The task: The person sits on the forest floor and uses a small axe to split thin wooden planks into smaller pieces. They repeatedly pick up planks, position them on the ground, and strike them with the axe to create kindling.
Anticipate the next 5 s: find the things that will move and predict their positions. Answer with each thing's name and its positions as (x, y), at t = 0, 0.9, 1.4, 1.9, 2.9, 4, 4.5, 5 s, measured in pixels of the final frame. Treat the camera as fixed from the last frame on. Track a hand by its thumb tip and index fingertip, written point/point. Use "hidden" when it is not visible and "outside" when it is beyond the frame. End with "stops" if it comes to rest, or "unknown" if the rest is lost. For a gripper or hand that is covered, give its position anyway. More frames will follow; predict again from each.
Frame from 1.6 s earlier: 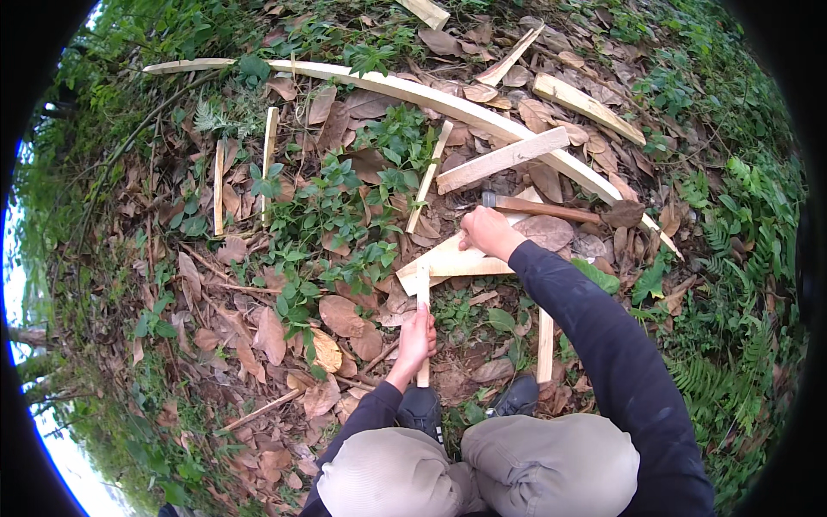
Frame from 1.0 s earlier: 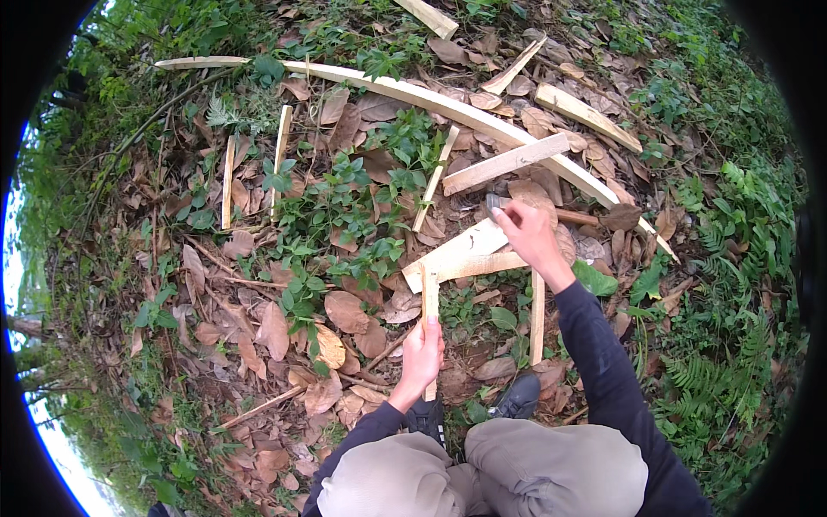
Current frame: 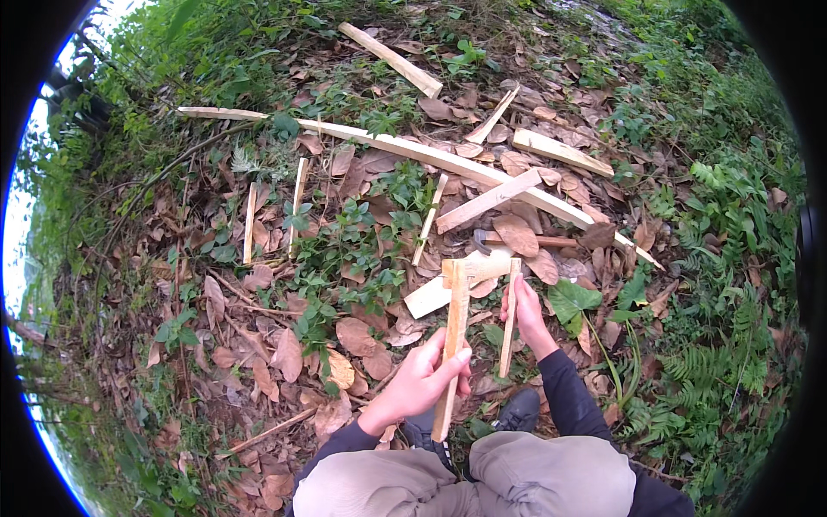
U-shaped wooden frame: (478, 270) (485, 315) (456, 296) (463, 265) (450, 305) (452, 279) stops
claw hammer with wooden handle: (523, 239) (523, 239) (541, 247) (573, 277) (544, 298) (513, 287) (495, 268) (514, 284)
left hand: (465, 355)/(465, 346) (446, 309)/(421, 312) (412, 306)/(381, 310) (439, 289)/(424, 286) (453, 249)/(452, 236) (459, 287)/(441, 281) (455, 267)/(446, 272) (466, 279)/(450, 266)
right hand: (521, 274)/(507, 292) (542, 244)/(537, 234) (554, 277)/(559, 275) (551, 298)/(553, 320) (524, 326)/(527, 341) (518, 316)/(521, 331) (502, 294)/(513, 299) (515, 310)/(518, 318)

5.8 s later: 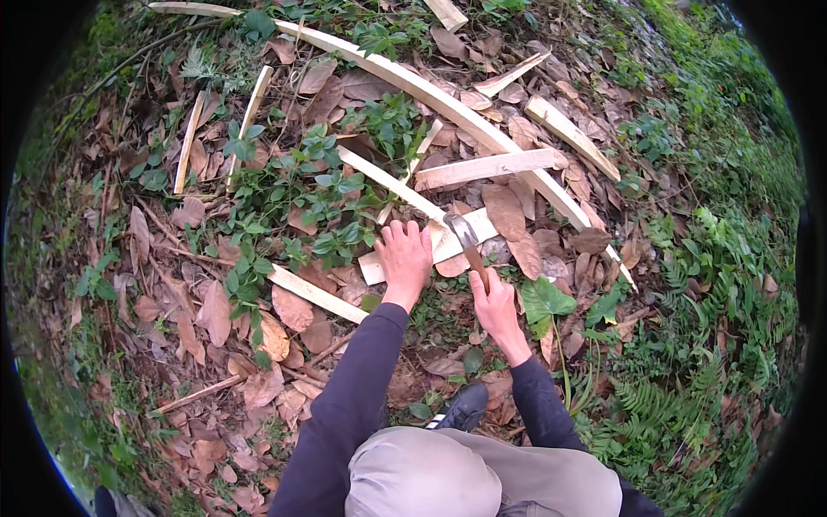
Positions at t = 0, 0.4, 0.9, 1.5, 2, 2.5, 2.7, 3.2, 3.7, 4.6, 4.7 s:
U-shaped wooden frame: (424, 248) (422, 251) (422, 250) (421, 246) (429, 242) (425, 238) (420, 241) (428, 239) (485, 246) (433, 228) (450, 245)
claw hammer with wooden handle: (473, 258) (493, 260) (516, 256) (567, 312) (492, 253) (467, 246) (473, 242) (510, 285) (531, 287) (547, 310) (532, 303)
left hand: (425, 231)/(412, 234) (424, 230)/(412, 232) (423, 226)/(409, 230) (426, 223)/(409, 227) (431, 222)/(412, 226) (428, 217)/(406, 219) (421, 220)/(401, 219) (444, 246)/(420, 227) (473, 289)/(475, 256) (472, 277)/(434, 235) (481, 290)/(448, 257)
right hand: (474, 275)/(480, 285) (484, 276)/(491, 280) (497, 277)/(497, 278) (507, 283)/(502, 280) (487, 261)/(487, 271) (475, 252)/(479, 264) (474, 251)/(477, 270) (509, 288)/(499, 314) (528, 292)/(511, 312) (534, 305)/(519, 319) (513, 305)/(504, 317)

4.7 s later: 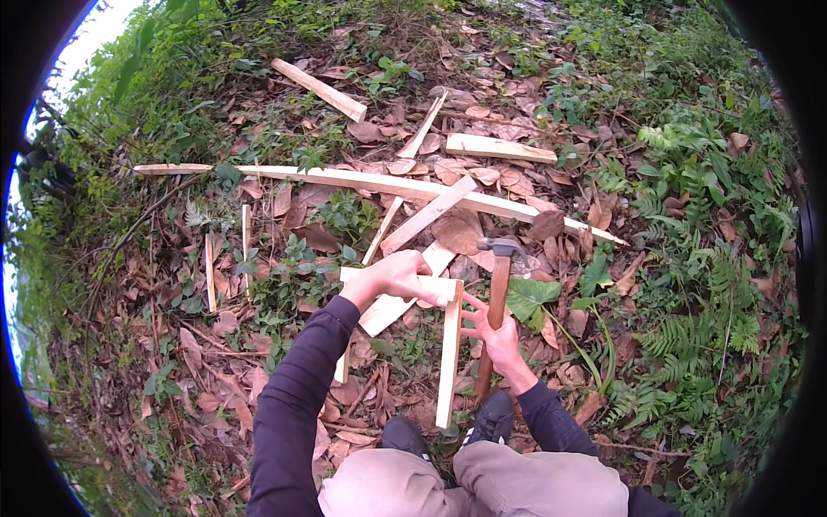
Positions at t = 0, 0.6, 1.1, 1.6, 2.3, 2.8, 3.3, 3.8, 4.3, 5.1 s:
U-shaped wooden frame: (407, 283) (402, 294) (407, 283) (355, 289) (402, 248) (381, 277) (402, 266) (394, 263) (391, 270) (392, 274)
claw hammer with wooden handle: (496, 300) (485, 285) (482, 292) (482, 307) (483, 279) (462, 294) (493, 327) (531, 354) (489, 330) (529, 309)
left hand: (441, 305)/(414, 293) (435, 318)/(415, 310) (297, 346)/(320, 347) (319, 260)/(340, 268) (402, 227)/(407, 224) (387, 273)/(405, 276) (405, 267)/(421, 271) (402, 266)/(421, 284) (401, 267)/(407, 272) (404, 272)/(405, 275)
right hand: (478, 308)/(479, 322) (450, 313)/(474, 309) (442, 289)/(467, 295) (426, 322)/(455, 326) (438, 302)/(458, 316) (424, 319)/(442, 330) (489, 351)/(492, 350) (497, 372)/(504, 366) (494, 355)/(503, 359) (522, 341)/(522, 373)

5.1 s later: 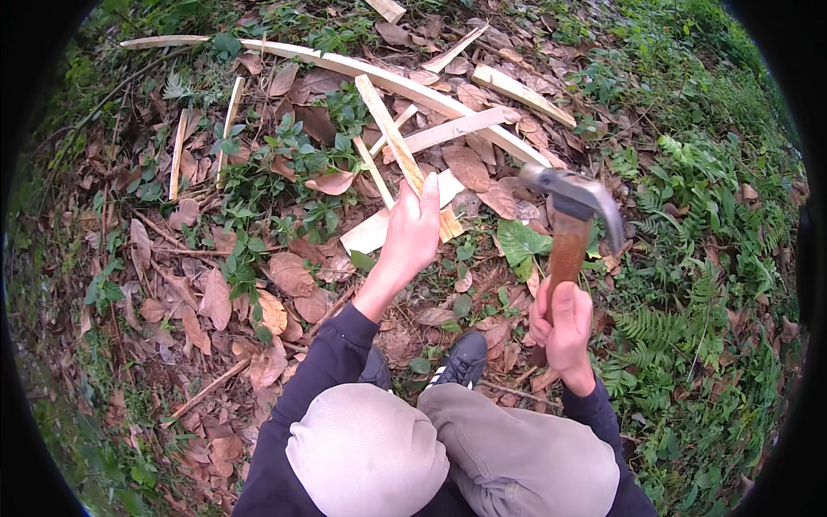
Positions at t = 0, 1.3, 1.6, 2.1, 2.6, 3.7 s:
U-shaped wooden frame: (411, 178) (390, 185) (395, 182) (396, 184) (400, 189) (393, 184)
claw hammer with wooden handle: (566, 252) (490, 273) (495, 255) (502, 262) (493, 264) (482, 263)
left hand: (431, 179)/(420, 184) (391, 179)/(406, 202) (397, 184)/(414, 207) (396, 186)/(414, 200) (402, 192)/(413, 207) (383, 183)/(399, 192)
right hand: (557, 283)/(540, 317) (516, 282)/(509, 325) (524, 264)/(507, 307) (513, 272)/(500, 315) (524, 262)/(512, 310) (498, 268)/(496, 315)

